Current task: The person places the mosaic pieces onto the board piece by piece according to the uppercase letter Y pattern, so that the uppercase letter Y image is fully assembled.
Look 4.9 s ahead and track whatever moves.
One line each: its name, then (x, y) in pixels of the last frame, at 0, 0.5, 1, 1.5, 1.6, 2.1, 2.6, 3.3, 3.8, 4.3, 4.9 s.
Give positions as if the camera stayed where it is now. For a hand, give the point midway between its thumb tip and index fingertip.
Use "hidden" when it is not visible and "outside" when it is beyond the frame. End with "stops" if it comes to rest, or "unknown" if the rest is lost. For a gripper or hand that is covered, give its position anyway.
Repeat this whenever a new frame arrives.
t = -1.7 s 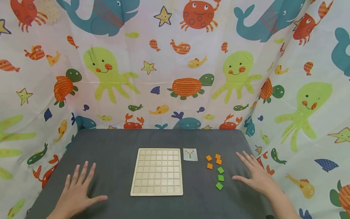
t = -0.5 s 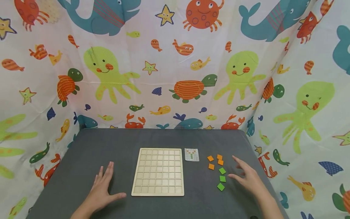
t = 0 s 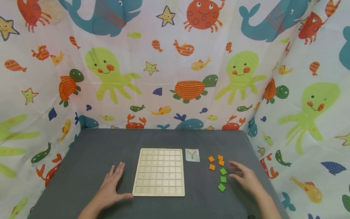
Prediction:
green square mosaic tile: (223, 172) (223, 172) (223, 172) (223, 173) (223, 173) (221, 170) (219, 167) (211, 166) (207, 166) (201, 167) (196, 168)
left hand: (132, 177) (139, 180) (141, 182) stops
right hand: (229, 167) (227, 170) (223, 172) (222, 172) (222, 173) (221, 170) (218, 168) (212, 167) (207, 167) (201, 168) (196, 169)

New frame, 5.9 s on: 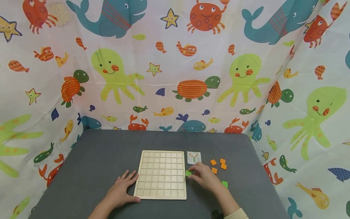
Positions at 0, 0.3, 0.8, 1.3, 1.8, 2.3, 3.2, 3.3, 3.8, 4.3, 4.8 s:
green square mosaic tile: (189, 173) (186, 174) (181, 174) (175, 176) (169, 178) (163, 182) (161, 185) stops
right hand: (189, 174) (186, 175) (182, 174) (175, 176) (170, 178) (164, 182) (162, 186) (162, 184) (165, 178) (170, 175) (173, 173)

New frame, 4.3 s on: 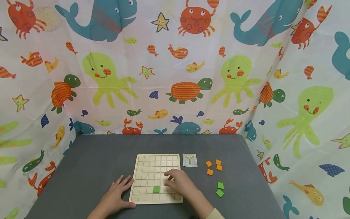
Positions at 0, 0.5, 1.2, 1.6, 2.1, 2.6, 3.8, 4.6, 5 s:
right hand: (166, 178) (169, 177) (173, 175) (178, 174) (183, 173) (192, 172) (221, 180) (220, 185) (216, 182)

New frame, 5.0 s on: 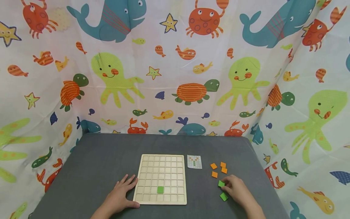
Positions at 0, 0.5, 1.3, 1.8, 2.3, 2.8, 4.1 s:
green square mosaic tile: (221, 184) (211, 178) (197, 175) (186, 175) (179, 174) (169, 176) (161, 183)
right hand: (221, 185) (212, 178) (197, 175) (187, 175) (180, 174) (170, 176) (163, 181)

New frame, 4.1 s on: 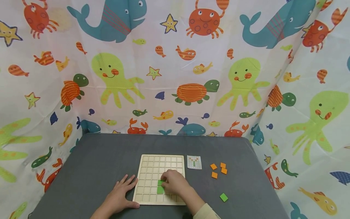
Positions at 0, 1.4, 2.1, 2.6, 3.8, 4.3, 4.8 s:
green square mosaic tile: (224, 197) (224, 197) (224, 197) (223, 197) (206, 180) (194, 177) (184, 173)
right hand: (163, 181) (202, 173) (218, 183) (222, 196) (206, 182) (195, 177) (185, 173)

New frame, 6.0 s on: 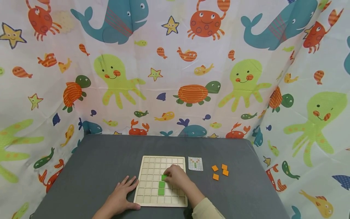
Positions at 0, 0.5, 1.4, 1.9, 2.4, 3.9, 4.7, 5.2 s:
right hand: (166, 176) (164, 176) (176, 168) (185, 167) (196, 166) (223, 168) (226, 173) (220, 169)

